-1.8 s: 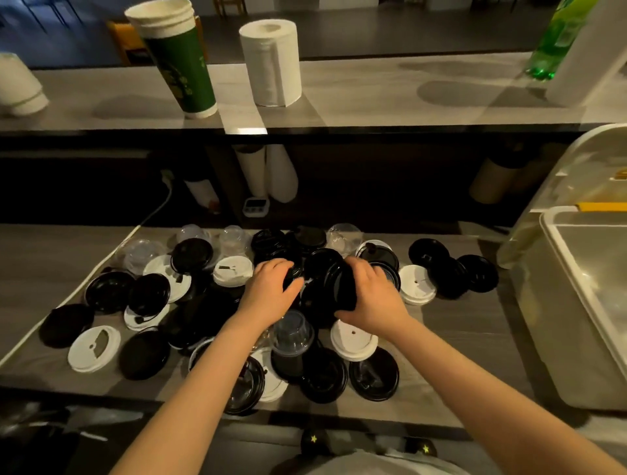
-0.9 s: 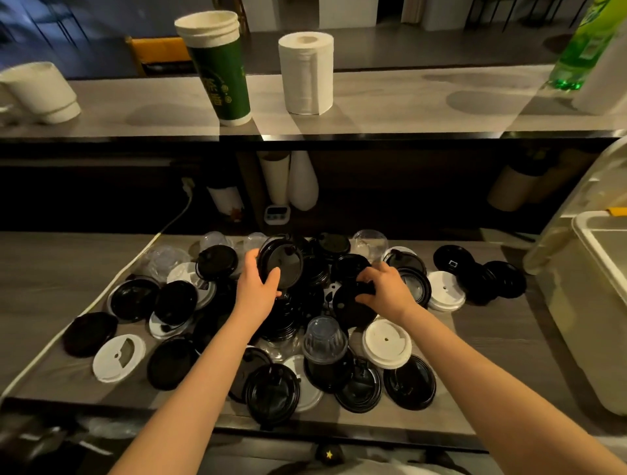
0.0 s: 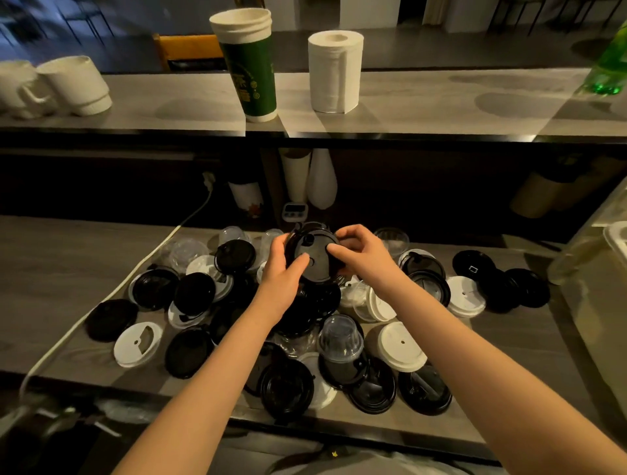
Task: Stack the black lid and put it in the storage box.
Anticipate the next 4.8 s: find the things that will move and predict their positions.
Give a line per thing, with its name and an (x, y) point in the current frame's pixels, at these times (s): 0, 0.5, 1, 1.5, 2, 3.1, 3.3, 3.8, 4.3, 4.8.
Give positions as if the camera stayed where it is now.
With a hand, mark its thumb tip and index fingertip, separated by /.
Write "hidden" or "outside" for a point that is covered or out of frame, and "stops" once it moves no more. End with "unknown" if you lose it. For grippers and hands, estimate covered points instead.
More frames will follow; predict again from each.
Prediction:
stack of black lids: (310, 252) (320, 255) (339, 253) (412, 236) outside outside outside outside outside outside
black cup lid: (430, 289) (430, 289) (422, 295) (487, 244) outside outside outside stops
left hand: (307, 252)/(298, 233) (313, 257)/(309, 246) (335, 257)/(327, 243) (396, 237)/(390, 224) (578, 234)/(570, 212) outside/(622, 226) outside outside outside outside
right hand: (327, 246)/(333, 238) (369, 252)/(372, 242) (403, 301)/(412, 267) (470, 252)/(484, 231) outside outside outside outside outside outside

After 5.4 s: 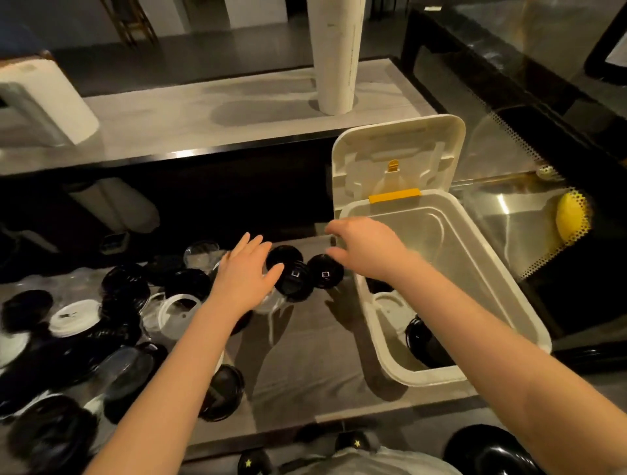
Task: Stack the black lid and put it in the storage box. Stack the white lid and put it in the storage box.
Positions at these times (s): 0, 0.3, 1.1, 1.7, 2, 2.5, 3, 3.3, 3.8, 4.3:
white cup lid: (198, 360) (198, 360) (205, 340) (193, 280) (173, 279) (153, 295) (85, 291) (75, 298) (81, 301) (168, 266)
stack of white lids: (179, 315) (179, 316) (179, 318) (173, 289) (156, 289) (145, 299) (80, 294) (70, 300) (76, 304) (163, 269)
clear dome lid: hidden hidden hidden hidden hidden hidden (135, 335) (135, 335) (137, 337) (197, 261)
left hand: (281, 261)/(268, 236) (190, 299)/(181, 279) (172, 342)/(183, 288) (185, 313)/(172, 262) (177, 311)/(154, 256) (141, 298)/(143, 285) (73, 284)/(66, 282) (64, 291)/(58, 289) (71, 296)/(65, 293) (155, 259)/(151, 253)
right hand: (324, 244)/(323, 225) (239, 284)/(240, 265) (190, 363)/(201, 310) (173, 295)/(202, 249) (146, 303)/(174, 254) (144, 317)/(143, 264) (143, 310)/(146, 282) (167, 348)/(152, 310) (157, 343)/(159, 330) (209, 276)/(216, 247)

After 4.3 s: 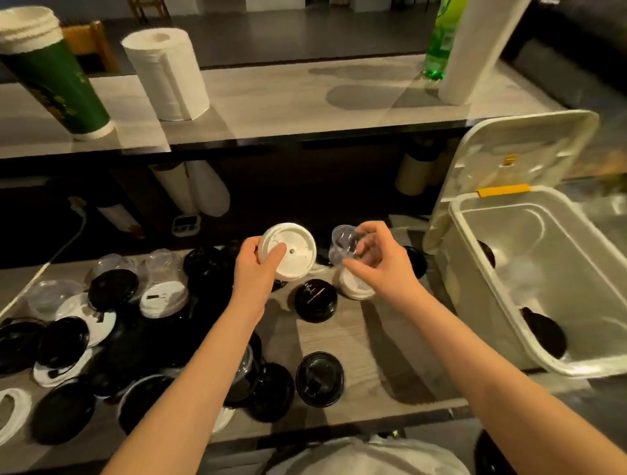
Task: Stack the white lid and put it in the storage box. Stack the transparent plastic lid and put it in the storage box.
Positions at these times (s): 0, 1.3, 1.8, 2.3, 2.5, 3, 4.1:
white cup lid: (288, 251) (482, 231) (528, 237) (512, 296) (498, 304) (488, 305) (494, 302)
stack of white lids: (285, 253) (472, 233) (519, 245) (506, 302) (493, 309) (484, 310) (496, 306)
clear dome lid: (347, 246) (513, 274) (525, 271) (540, 267) (547, 265) (547, 265) hidden
left hand: (282, 243)/(273, 237) (467, 223)/(457, 213) (505, 212)/(500, 229) (485, 260)/(472, 229) (485, 260)/(473, 228) (487, 261)/(474, 228) (388, 253)/(369, 225)
right hand: (343, 262)/(353, 233) (522, 257)/(499, 246) (524, 270)/(509, 205) (517, 320)/(488, 279) (505, 330)/(487, 294) (495, 326)/(472, 287) (438, 220)/(433, 192)

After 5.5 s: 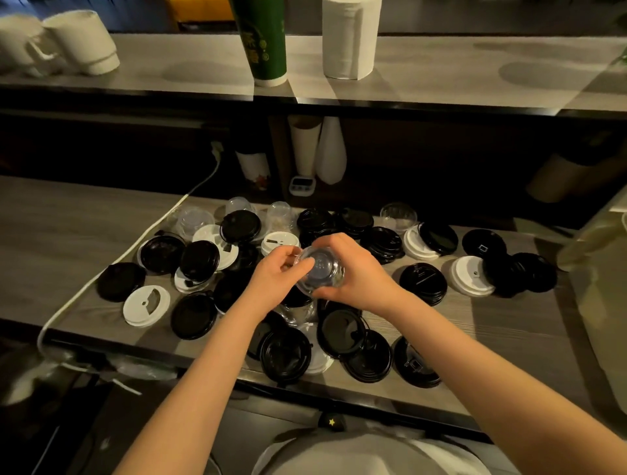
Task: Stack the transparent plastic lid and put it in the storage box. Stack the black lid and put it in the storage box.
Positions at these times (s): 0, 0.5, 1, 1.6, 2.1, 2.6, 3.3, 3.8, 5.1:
transparent plastic lid: (319, 269) (290, 281) (343, 258) (559, 232) outside outside outside outside outside
black cup lid: (342, 331) (340, 331) (399, 284) outside outside outside outside stops
left hand: (312, 259)/(306, 251) (287, 274)/(272, 263) (338, 251)/(324, 242) (548, 221)/(520, 204) outside/(613, 216) outside outside outside (523, 261)/(490, 230)
right hand: (311, 293)/(311, 246) (339, 359)/(338, 297) (387, 310)/(401, 251) outside outside outside outside outside (594, 244)/(579, 213)

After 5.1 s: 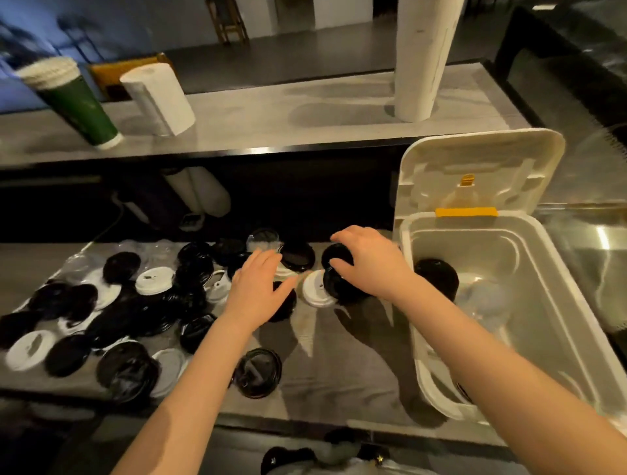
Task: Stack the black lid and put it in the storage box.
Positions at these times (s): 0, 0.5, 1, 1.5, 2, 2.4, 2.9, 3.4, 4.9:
black cup lid: (133, 378) (133, 378) (119, 380) (106, 356) (88, 322) (78, 325) (78, 308) (92, 311) (163, 318)
black cup lid: (213, 372) (213, 372) (206, 374) (168, 325) (125, 312) (108, 319) (104, 304) (116, 309) (184, 315)
black cup lid: (198, 333) (198, 333) (198, 333) (198, 333) (198, 333) (198, 333) (198, 333) (211, 319) (185, 315)
left hand: (295, 275)/(280, 249) (166, 321)/(157, 300) (129, 404)/(141, 343) (129, 375)/(124, 325) (107, 345)/(107, 291) (89, 324)/(90, 299) (93, 309)/(86, 299) (105, 307)/(101, 298) (174, 311)/(169, 304)
right hand: (328, 255)/(328, 228) (215, 316)/(220, 298) (192, 396)/(204, 343) (138, 346)/(171, 299) (111, 315)/(125, 283) (106, 323)/(108, 290) (187, 331)/(213, 309) (193, 335)/(221, 308) (225, 326)/(240, 311)

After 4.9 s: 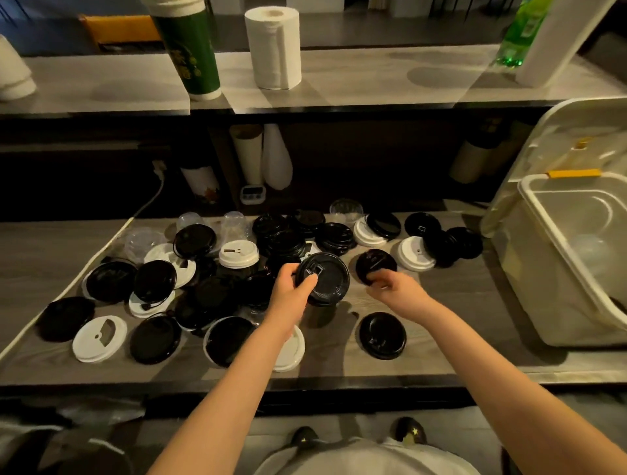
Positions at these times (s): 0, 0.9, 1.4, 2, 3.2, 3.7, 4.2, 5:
black cup lid: (322, 279) (360, 263) (431, 232) (547, 221) (543, 238) (538, 235) (549, 232) (549, 232)
black cup lid: (322, 279) (360, 263) (431, 232) (547, 221) (543, 238) (538, 235) (549, 232) (549, 232)
black cup lid: (323, 279) (360, 263) (431, 232) (546, 221) (543, 238) (538, 235) (549, 232) (549, 232)
black cup lid: (382, 335) (414, 251) (464, 224) (564, 218) (548, 236) (540, 235) (549, 231) (549, 231)
black cup lid: (441, 248) (441, 248) (441, 248) (441, 248) (441, 248) (441, 248) (441, 248) (445, 235)
left hand: (315, 275)/(310, 267) (355, 253)/(341, 246) (428, 227)/(418, 218) (537, 221)/(523, 201) (564, 228)/(538, 190) (522, 223)/(502, 200) (400, 246)/(384, 231) (388, 270)/(363, 238)
right hand: (365, 288)/(366, 274) (394, 269)/(407, 231) (436, 263)/(428, 194) (561, 212)/(558, 203) (541, 227)/(529, 213) (531, 244)/(521, 229) (498, 199)/(488, 187) (451, 236)/(445, 221)

